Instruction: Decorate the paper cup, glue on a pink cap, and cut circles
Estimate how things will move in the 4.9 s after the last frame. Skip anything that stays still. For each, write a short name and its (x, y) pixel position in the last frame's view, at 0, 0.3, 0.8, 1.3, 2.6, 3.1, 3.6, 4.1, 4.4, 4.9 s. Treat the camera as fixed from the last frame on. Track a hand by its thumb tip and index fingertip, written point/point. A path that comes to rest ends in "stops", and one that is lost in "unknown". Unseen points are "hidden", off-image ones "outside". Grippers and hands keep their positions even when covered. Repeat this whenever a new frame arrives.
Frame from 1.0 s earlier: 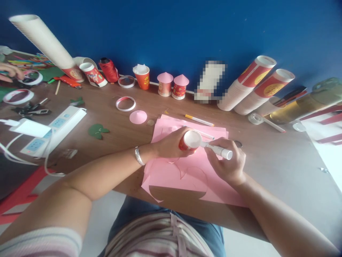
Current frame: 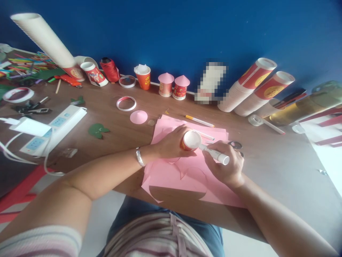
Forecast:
white glue tube: (215, 155) (215, 158) (213, 157) (217, 156) (214, 153) (214, 158) (210, 161) (211, 159) (211, 163) (211, 160)
left hand: (198, 156)/(192, 139) (198, 158)/(191, 139) (199, 158)/(191, 138) (195, 156)/(197, 130) (197, 158)/(191, 138) (198, 157)/(189, 138) (199, 156)/(191, 138) (195, 153)/(199, 132) (199, 155)/(193, 138) (197, 155)/(191, 139)

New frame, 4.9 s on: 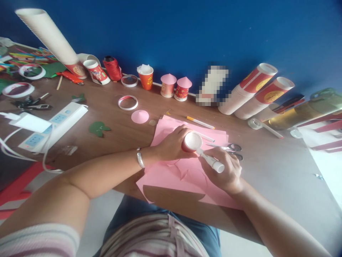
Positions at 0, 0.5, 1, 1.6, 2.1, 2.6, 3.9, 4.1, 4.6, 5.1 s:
short red paper cup: (192, 143) (192, 143) (192, 142) (192, 143) (193, 144) (193, 144) (195, 156) stops
white glue tube: (212, 161) (211, 162) (209, 165) (215, 156) (209, 172) (214, 165) (205, 143) stops
left hand: (198, 156)/(192, 140) (197, 156)/(192, 140) (197, 156)/(192, 140) (198, 159)/(193, 138) (197, 155)/(193, 136) (200, 161)/(193, 138) (200, 148)/(200, 142) stops
right hand: (201, 153)/(204, 154) (201, 154)/(204, 154) (199, 157)/(201, 160) (205, 152)/(207, 152) (198, 164)/(200, 164) (203, 160)/(208, 157) (216, 148)/(214, 140) (213, 149)/(217, 145) (216, 143)/(214, 142) (214, 143)/(211, 139)

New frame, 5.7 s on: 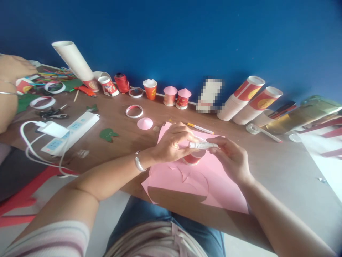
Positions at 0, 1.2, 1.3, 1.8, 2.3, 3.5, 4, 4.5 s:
white glue tube: (203, 146) (213, 144) (214, 144) (220, 132) (206, 135) (198, 139) stops
left hand: (200, 149)/(199, 144) (199, 160)/(212, 141) (198, 159)/(211, 141) (187, 137)/(193, 115) (178, 136)/(180, 131) (193, 137)/(192, 133) (182, 133)/(186, 132) (177, 130)/(183, 125)
right hand: (210, 147)/(207, 141) (222, 142)/(213, 144) (222, 142)/(213, 144) (228, 134)/(223, 139) (214, 137)/(210, 138) (201, 140)/(200, 139) (205, 141)/(203, 140) (206, 140)/(204, 137)

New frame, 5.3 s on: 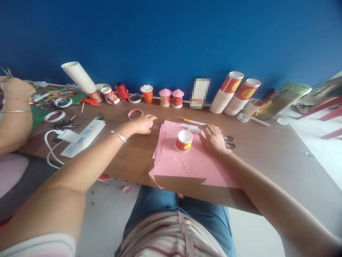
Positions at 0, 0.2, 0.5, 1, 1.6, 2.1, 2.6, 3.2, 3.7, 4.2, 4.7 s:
pink paper cone cap: (150, 124) (150, 124) (148, 118) (181, 107) (194, 107) (189, 126) (187, 133) stops
left hand: (147, 131)/(156, 119) (147, 129)/(155, 119) (148, 124)/(152, 117) (182, 104)/(181, 102) (188, 105)/(185, 106) (186, 125)/(178, 131) (182, 133)/(173, 136) (182, 134)/(175, 137) stops
right hand: (200, 133)/(197, 128) (200, 133)/(197, 128) (201, 133)/(198, 128) (188, 116)/(190, 112) (200, 111)/(201, 117) (197, 130)/(199, 138) (193, 135)/(196, 143) (191, 137)/(195, 145) (192, 137)/(194, 145) (191, 132)/(196, 143) (192, 133)/(195, 142)

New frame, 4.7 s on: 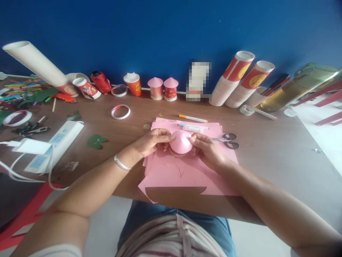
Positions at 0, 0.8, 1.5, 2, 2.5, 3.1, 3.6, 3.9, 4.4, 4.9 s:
left hand: (177, 137)/(169, 141) (175, 132)/(169, 138) (176, 131)/(171, 137) (177, 140)/(178, 132) (176, 134)/(174, 136) (179, 142)/(168, 145) (177, 138)/(168, 143) (180, 140)/(169, 143) (178, 139)/(184, 130) (176, 139)/(184, 128)
right hand: (190, 138)/(193, 147) (191, 133)/(189, 131) (190, 135)/(190, 130) (184, 148)/(181, 129) stops

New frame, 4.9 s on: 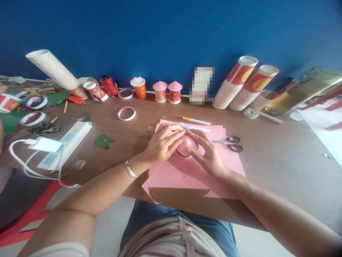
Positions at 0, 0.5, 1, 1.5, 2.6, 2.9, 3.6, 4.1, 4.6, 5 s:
left hand: (180, 140)/(188, 130) (183, 131)/(187, 124) (177, 128)/(183, 127) (183, 123)/(186, 124) (185, 148)/(189, 126) (187, 153)/(188, 125) (187, 150)/(188, 125) (178, 129)/(178, 127) (183, 130)/(183, 130) (183, 131)/(184, 131)
right hand: (186, 150)/(185, 131) (188, 149)/(186, 130) (193, 145)/(191, 127) (195, 136)/(191, 127) (189, 149)/(188, 131) (194, 146)/(196, 125) (189, 150)/(194, 127) (188, 150)/(192, 126) (188, 149)/(190, 127) (187, 149)/(188, 127)

